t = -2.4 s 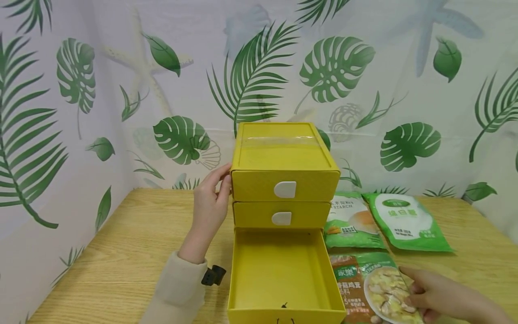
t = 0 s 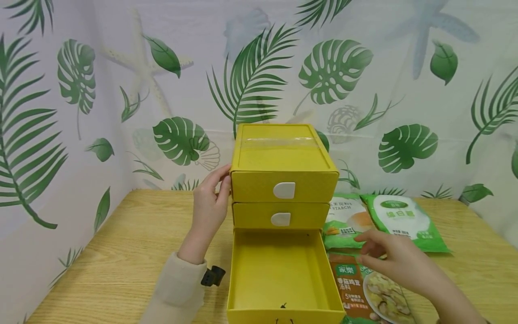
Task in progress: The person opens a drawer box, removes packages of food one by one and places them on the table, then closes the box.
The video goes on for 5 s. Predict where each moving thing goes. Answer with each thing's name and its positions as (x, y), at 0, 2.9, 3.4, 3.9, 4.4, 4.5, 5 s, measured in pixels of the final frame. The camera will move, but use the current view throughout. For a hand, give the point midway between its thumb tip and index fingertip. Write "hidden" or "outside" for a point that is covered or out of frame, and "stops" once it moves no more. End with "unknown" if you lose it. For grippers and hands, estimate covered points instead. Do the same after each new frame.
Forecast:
yellow drawer with black loop pull: (283, 282) hidden (283, 281) (282, 275) (282, 264) (282, 262) (281, 255)

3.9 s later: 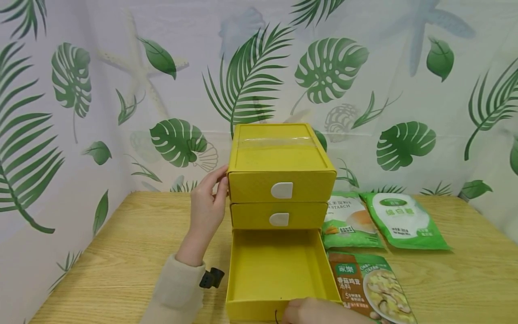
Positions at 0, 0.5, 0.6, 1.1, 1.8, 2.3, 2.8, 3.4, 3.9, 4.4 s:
yellow drawer with black loop pull: (281, 275) (281, 265) (281, 262) (280, 255) (278, 248) (278, 245) (277, 244) (277, 241) stops
right hand: outside (290, 304) (291, 300) (289, 282) (286, 265) (286, 261) (285, 256) (286, 254) (287, 253) (287, 250)

